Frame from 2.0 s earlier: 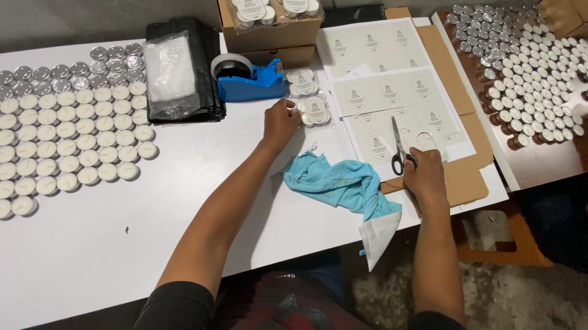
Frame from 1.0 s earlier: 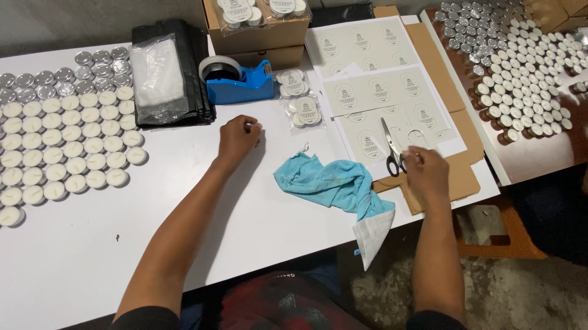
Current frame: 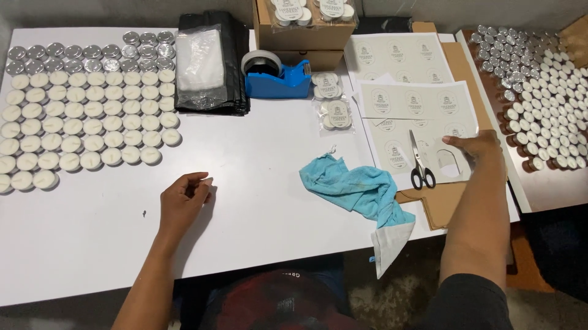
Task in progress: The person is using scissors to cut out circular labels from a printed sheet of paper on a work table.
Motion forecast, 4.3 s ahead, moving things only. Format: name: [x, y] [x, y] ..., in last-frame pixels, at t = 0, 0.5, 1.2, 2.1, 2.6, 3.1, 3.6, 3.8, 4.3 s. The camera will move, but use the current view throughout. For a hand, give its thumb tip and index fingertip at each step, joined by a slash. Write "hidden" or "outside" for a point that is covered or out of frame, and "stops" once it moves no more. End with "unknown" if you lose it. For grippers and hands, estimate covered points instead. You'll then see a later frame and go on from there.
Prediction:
black-handled scissors: [418, 162] [418, 162] [418, 162] [418, 162] [418, 162] [419, 162] [418, 164] [429, 158] [321, 180]
partly cut printed label sheet: [414, 102] [421, 72] [375, 58] [239, 151] [241, 208] [232, 189] [229, 190] [229, 191] [233, 186]
left hand: [208, 183]/[208, 178] [209, 182]/[210, 178] [207, 173]/[210, 170] [124, 179]/[183, 142] [232, 179]/[235, 173] [213, 161]/[217, 148] [211, 164]/[215, 150] [212, 164]/[216, 150] [214, 158]/[213, 149]
right hand: [442, 139]/[483, 135] [488, 102]/[489, 100] [452, 104]/[454, 96] [318, 141]/[316, 133] [300, 155]/[292, 144] [422, 174]/[428, 163] [419, 183]/[423, 171] [424, 179]/[436, 169] [314, 207]/[318, 186]

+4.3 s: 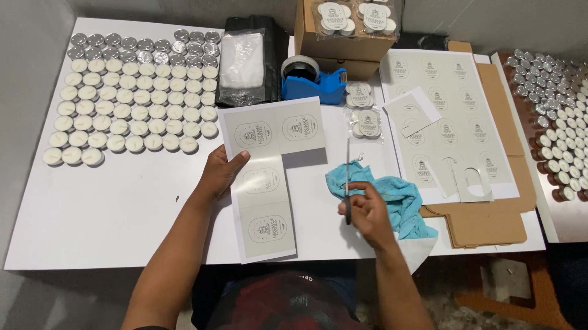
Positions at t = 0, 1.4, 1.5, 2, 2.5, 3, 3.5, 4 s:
black-handled scissors: [348, 183] [305, 176] [306, 176] [308, 176] [308, 175] [307, 174] [308, 175] [312, 179]
partly cut printed label sheet: [261, 181] [280, 192] [281, 192] [282, 191] [282, 190] [282, 191] stops
left hand: [250, 151]/[249, 142] [269, 159]/[272, 150] [270, 159]/[273, 150] [271, 157]/[275, 151] [271, 155]/[275, 151] [270, 155]/[274, 150] [272, 157]/[274, 150] [274, 161]/[277, 154]
right hand: [340, 208]/[345, 189] [309, 198]/[303, 184] stops

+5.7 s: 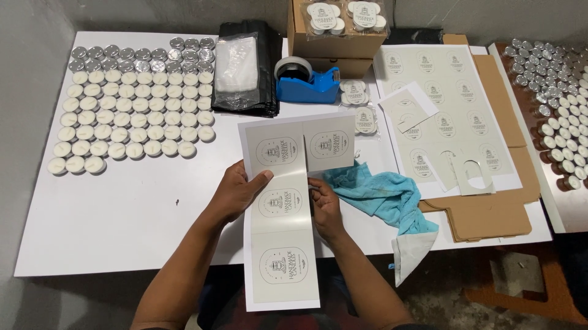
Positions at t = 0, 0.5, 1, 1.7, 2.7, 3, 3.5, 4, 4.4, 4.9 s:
black-handled scissors: [308, 172] [310, 171] [309, 171] [311, 171] [308, 170] [308, 171] [313, 168] [311, 168] [310, 172] [324, 179]
partly cut printed label sheet: [280, 203] [281, 208] [279, 209] [278, 212] [278, 209] [279, 209] [279, 214] [280, 214] [278, 206] [256, 191]
left hand: [271, 171]/[275, 165] [273, 176]/[277, 170] [272, 177]/[276, 170] [273, 179]/[277, 173] [273, 176]/[276, 171] [274, 176]/[275, 172] [277, 180]/[280, 177] [278, 180]/[279, 175] [272, 172]/[272, 165] [251, 157]/[250, 156]
right hand: [305, 193]/[304, 177] [308, 192]/[313, 166] [309, 191]/[310, 178] [308, 193]/[311, 176] [304, 188]/[309, 177] [305, 189]/[309, 177] [305, 185]/[315, 169] [304, 186]/[310, 167] [300, 178]/[307, 170] [322, 202]/[329, 188]

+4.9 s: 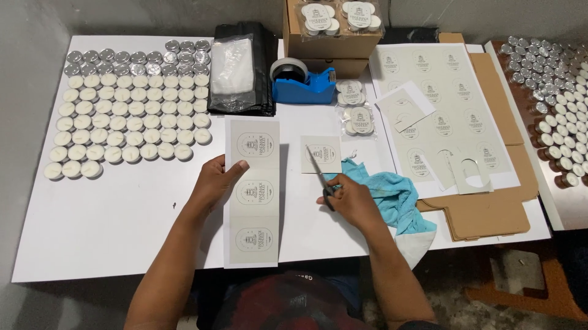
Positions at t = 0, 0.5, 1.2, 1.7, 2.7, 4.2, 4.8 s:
black-handled scissors: [322, 180] [339, 168] [341, 171] [342, 173] [342, 173] [335, 134] [331, 137]
partly cut printed label sheet: [254, 192] [254, 193] [266, 179] [423, 98] [466, 142] [460, 146] [460, 146]
single square printed label: [321, 154] [321, 154] [321, 154] [321, 154] [322, 155] [305, 159] [302, 154]
left hand: [248, 159]/[247, 158] [249, 158]/[249, 162] [232, 154]/[241, 163] [230, 155]/[243, 164] [316, 163]/[300, 131] [304, 176]/[282, 144] [294, 166]/[272, 127]
right hand: [321, 202]/[327, 189] [348, 185]/[349, 175] [283, 159]/[284, 156] [449, 107]/[451, 105] [479, 153]/[512, 159] [332, 147]/[336, 139] [321, 148]/[331, 144]

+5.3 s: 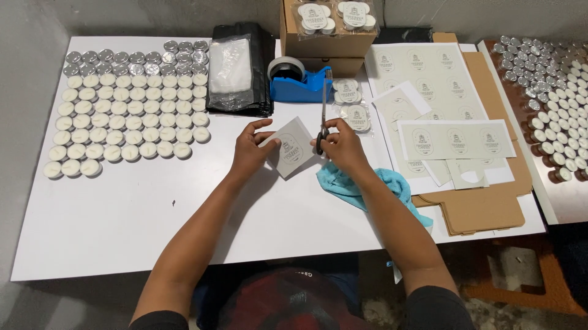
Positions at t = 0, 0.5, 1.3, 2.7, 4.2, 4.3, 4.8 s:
black-handled scissors: [323, 124] [317, 129] [307, 201] [303, 201] [304, 198] stops
single square printed label: [289, 147] [281, 138] [265, 142] [280, 159] [283, 163] stops
left hand: [280, 143]/[273, 123] [280, 149]/[275, 136] [268, 152]/[264, 143] [282, 172]/[274, 160] [285, 174]/[280, 165] [289, 176]/[284, 168] [288, 176]/[283, 169]
right hand: [315, 144]/[321, 130] [304, 148]/[315, 136] [299, 224]/[299, 201] [295, 218]/[295, 196] [293, 220]/[298, 195] [296, 216]/[301, 193] [295, 214]/[300, 192]

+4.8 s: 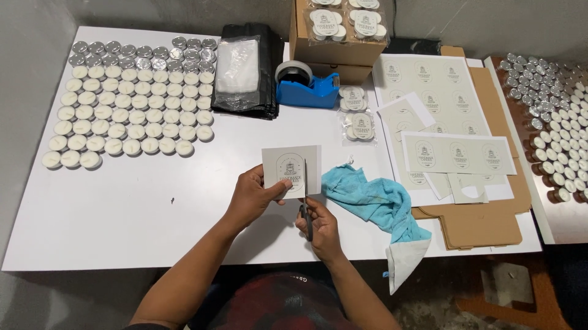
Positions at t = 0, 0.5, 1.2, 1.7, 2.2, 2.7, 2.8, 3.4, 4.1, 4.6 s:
right hand: [295, 220]/[301, 198] [293, 222]/[300, 199] [293, 222]/[301, 198] [300, 213]/[327, 188] [299, 214]/[330, 182] [300, 216]/[326, 190] [300, 216]/[325, 192] [301, 215]/[325, 197] stops

